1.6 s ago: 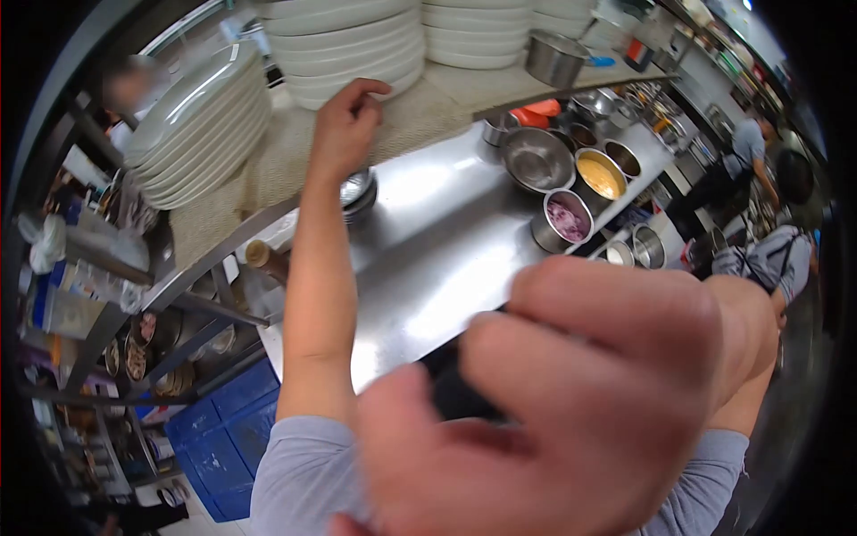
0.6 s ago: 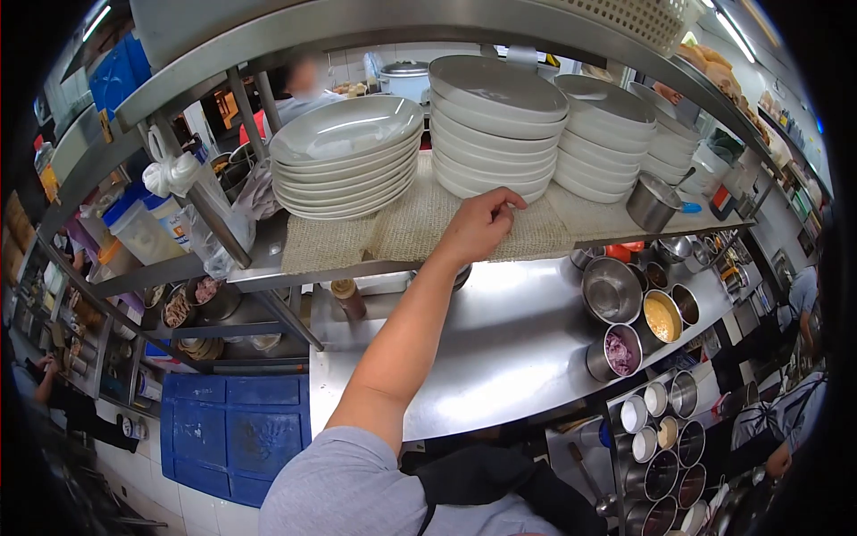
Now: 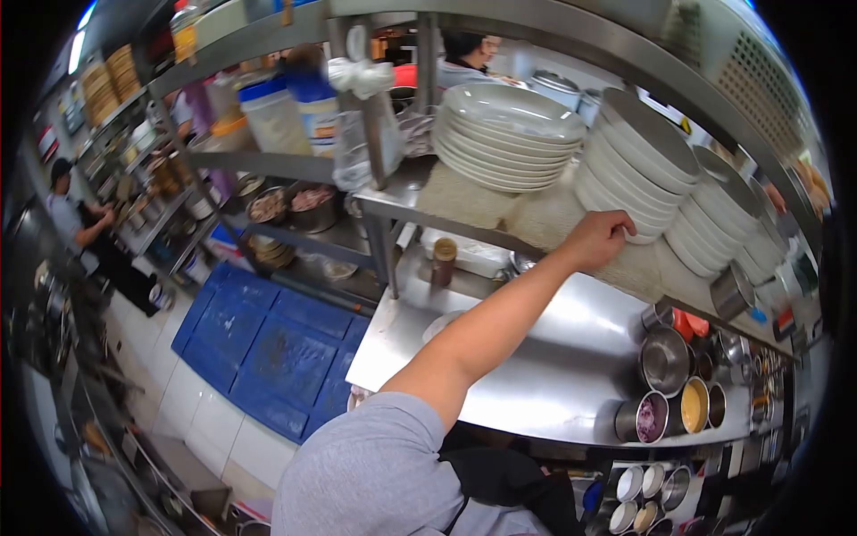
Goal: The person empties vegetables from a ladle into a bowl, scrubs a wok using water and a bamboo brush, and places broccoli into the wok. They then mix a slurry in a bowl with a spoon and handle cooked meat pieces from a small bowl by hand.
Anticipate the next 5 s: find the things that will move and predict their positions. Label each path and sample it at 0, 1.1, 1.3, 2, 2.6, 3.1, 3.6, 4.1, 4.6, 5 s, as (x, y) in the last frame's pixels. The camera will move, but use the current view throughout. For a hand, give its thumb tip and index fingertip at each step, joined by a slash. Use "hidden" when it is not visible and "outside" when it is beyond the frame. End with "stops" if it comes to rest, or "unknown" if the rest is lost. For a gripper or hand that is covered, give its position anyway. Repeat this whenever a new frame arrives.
left hand: (621, 234)/(628, 233) (575, 451)/(570, 439) (574, 453)/(571, 443) (448, 449)/(452, 441) (637, 335)/(639, 323) (692, 280)/(692, 278) (687, 264)/(690, 264) (690, 264)/(691, 264) (690, 264)/(692, 264) (689, 269)/(689, 271)
right hand: (533, 470)/(529, 469) (553, 515)/(567, 480) (554, 516)/(567, 484) (525, 516)/(523, 508) (564, 446)/(557, 439) (583, 427)/(577, 429) (579, 427)/(575, 429) (577, 427)/(573, 429) (580, 427)/(576, 429) (584, 427)/(579, 428)

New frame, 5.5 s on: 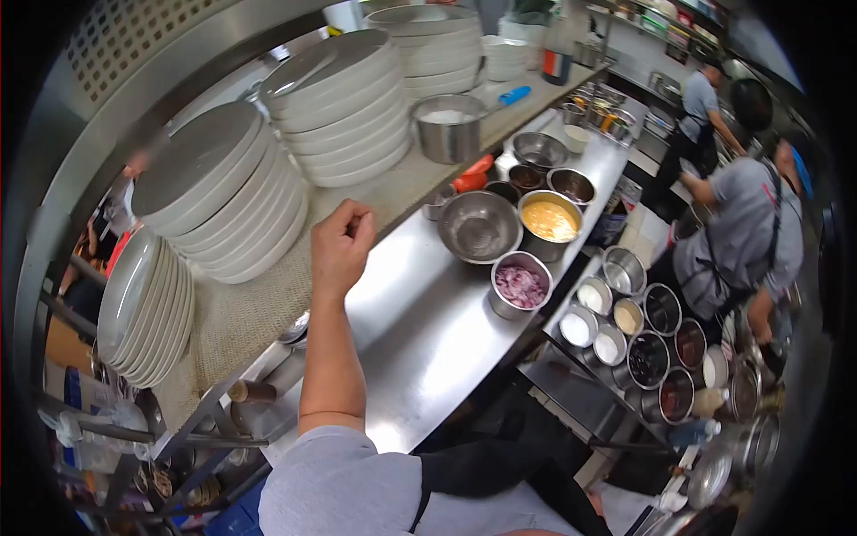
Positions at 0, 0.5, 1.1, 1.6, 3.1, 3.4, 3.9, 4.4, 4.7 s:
small white cloth: hidden (672, 498) (672, 498) (672, 498) (710, 514) (711, 517) (707, 515) (708, 512) (734, 498)
left hand: (371, 216)/(369, 220) (521, 443)/(519, 444) (646, 470)/(648, 466) (651, 490)/(660, 483) (713, 526)/(717, 511) (714, 526)/(720, 512) (712, 527)/(717, 515) (713, 523)/(713, 521) (736, 513)/(738, 509)
right hand: (576, 482)/(573, 479) outside outside outside outside unknown

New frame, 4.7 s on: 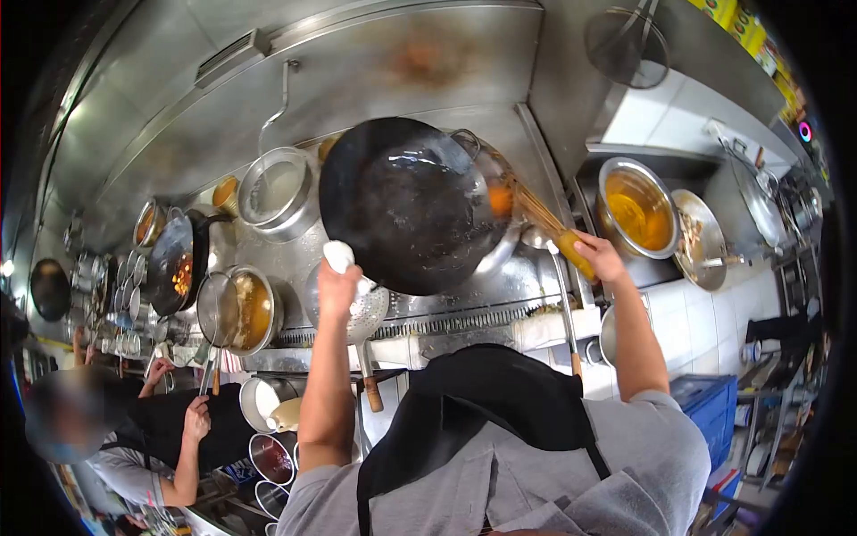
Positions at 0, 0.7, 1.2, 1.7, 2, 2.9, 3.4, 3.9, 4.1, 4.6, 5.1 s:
long steel ladle with wooden handle: (561, 288) (561, 288) (561, 288) (561, 288) (561, 288) (560, 292) (392, 215) (269, 205) (258, 213) (310, 212) (457, 256)
large black wok: (412, 205) (468, 207) (431, 198) stops
bamboo wok brush: (554, 229) (529, 240) (525, 42) (394, 230) (543, 88) (531, 305) stops
small white cloth: (341, 259) (384, 292) (412, 272) (425, 272) (417, 279) (399, 351) stops
left hand: (355, 269)/(348, 259) (394, 299)/(370, 260) (422, 269)/(425, 276) (429, 264)/(431, 267) (413, 272)/(421, 276) (416, 397)/(397, 377) (412, 455)/(406, 442) (428, 487)/(423, 486) (432, 491)/(428, 489) (408, 466)/(405, 459) (399, 466)/(398, 459)
right hand: (569, 245)/(565, 235) (537, 243)/(530, 238) (499, 78)/(523, 60) (420, 235)/(419, 220) (541, 111)/(552, 98) (569, 367)/(577, 358) (435, 284)/(436, 250) (287, 237)/(284, 223) (270, 211)/(275, 212) (358, 190)/(360, 192) (506, 292)/(498, 259)

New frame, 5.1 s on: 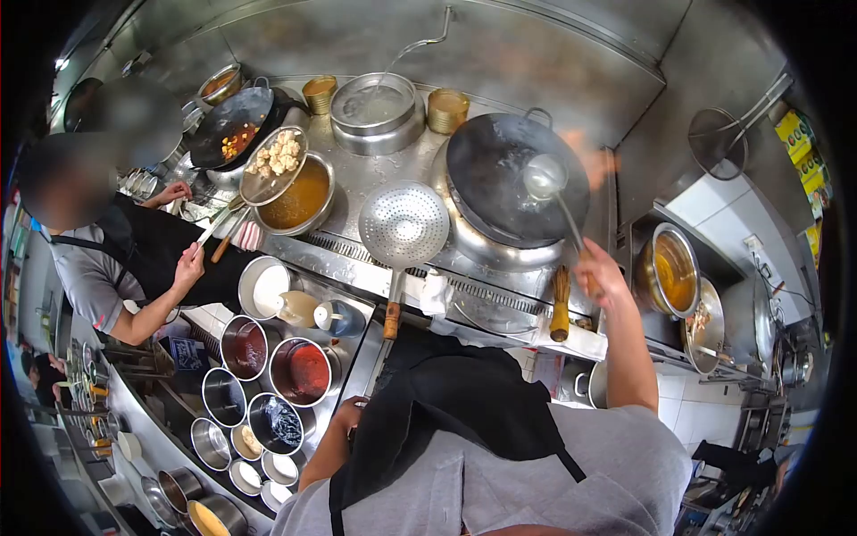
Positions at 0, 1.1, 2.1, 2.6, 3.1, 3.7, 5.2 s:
long steel ladle with wooden handle: (565, 212) (408, 89) (527, 111) (388, 98) (460, 90) (584, 216) (734, 320)
left hand: (368, 411)/(368, 405) (382, 439)/(381, 434) (373, 410)/(373, 400) (392, 424)/(387, 416) (379, 434)/(377, 424) (367, 418)/(375, 408) (522, 271)/(526, 238)
right hand: (579, 264)/(579, 238) (417, 96)/(418, 100) (551, 198)/(548, 158) (392, 111)/(394, 110) (475, 108)/(475, 113) (581, 272)/(586, 238) (698, 382)/(709, 356)

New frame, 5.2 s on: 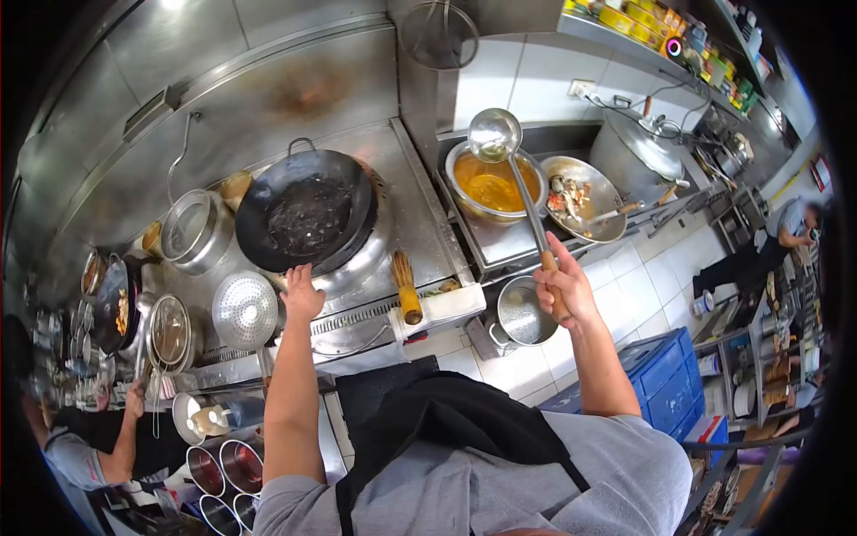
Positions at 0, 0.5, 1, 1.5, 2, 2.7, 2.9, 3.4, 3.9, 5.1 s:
long steel ladle with wooden handle: (520, 185) (330, 216) (291, 250) (420, 252) hidden hidden hidden (437, 307) (439, 284) (418, 273)
small steel bowl: hidden hidden hidden outside outside outside outside outside (272, 469) (208, 363)
broccoli florets: hidden hidden hidden outside outside outside outside outside (271, 463) (302, 226)
left hand: (321, 293)/(307, 265) (320, 310)/(309, 282) (344, 441)/(340, 429) (361, 479)/(359, 478) (380, 510)/(371, 505) outside outside outside (287, 513)/(285, 511) (206, 383)/(206, 390)
right hand: (544, 277)/(550, 237) (382, 286)/(381, 241) (332, 278)/(334, 256) (440, 319)/(426, 304) (392, 367)/(383, 368) (377, 475)/(368, 475) (379, 481)/(367, 480) (479, 362)/(473, 344) (459, 339)/(462, 323) (486, 345)/(486, 339)

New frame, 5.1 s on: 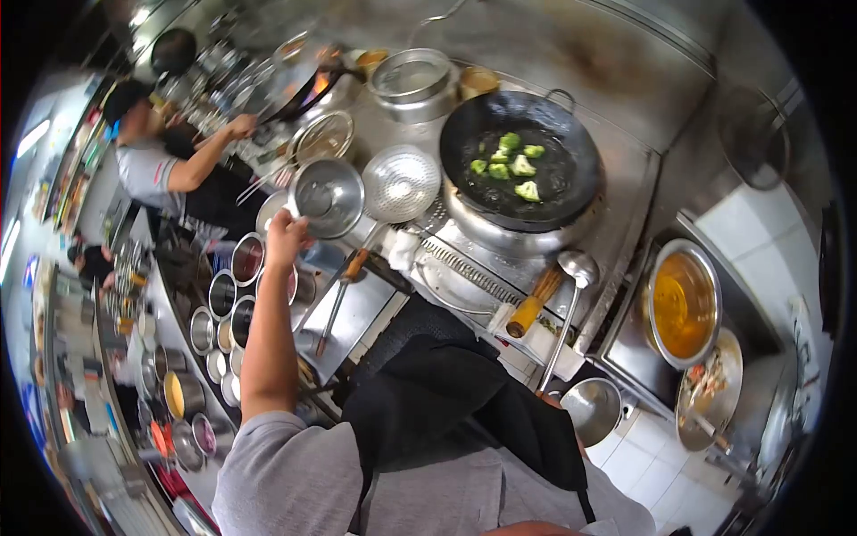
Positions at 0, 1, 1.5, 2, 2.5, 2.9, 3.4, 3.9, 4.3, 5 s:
small steel bowl: (327, 197) (245, 509) (245, 509) (245, 509) (245, 509) (245, 509) (245, 509) (245, 509) (245, 509) hidden
steel pot of white powder: (132, 480) (132, 480) (129, 479) (140, 455) (210, 427) (221, 408) (239, 417) (239, 414) (242, 405) (325, 321)
metal spoon: (109, 459) (109, 459) (107, 459) (143, 454) (203, 441) (212, 429) (229, 423) (238, 417) (246, 417) (430, 296)
left hand: (304, 219)/(299, 224) (253, 495)/(254, 493) (128, 480)/(125, 489) (148, 474)/(146, 482) (214, 455)/(203, 456) (224, 439)/(209, 437) (241, 447)/(224, 442) (240, 445)/(223, 440) (242, 437)/(224, 431) (321, 358)/(298, 350)
right hand: (533, 405)/(539, 401) (350, 400)/(343, 395) (270, 443)/(266, 434) (190, 444)/(178, 423) (201, 455)/(203, 451) (222, 448)/(219, 441) (228, 430)/(233, 429) (239, 415)/(241, 419) (251, 413)/(252, 416) (429, 285)/(413, 289)

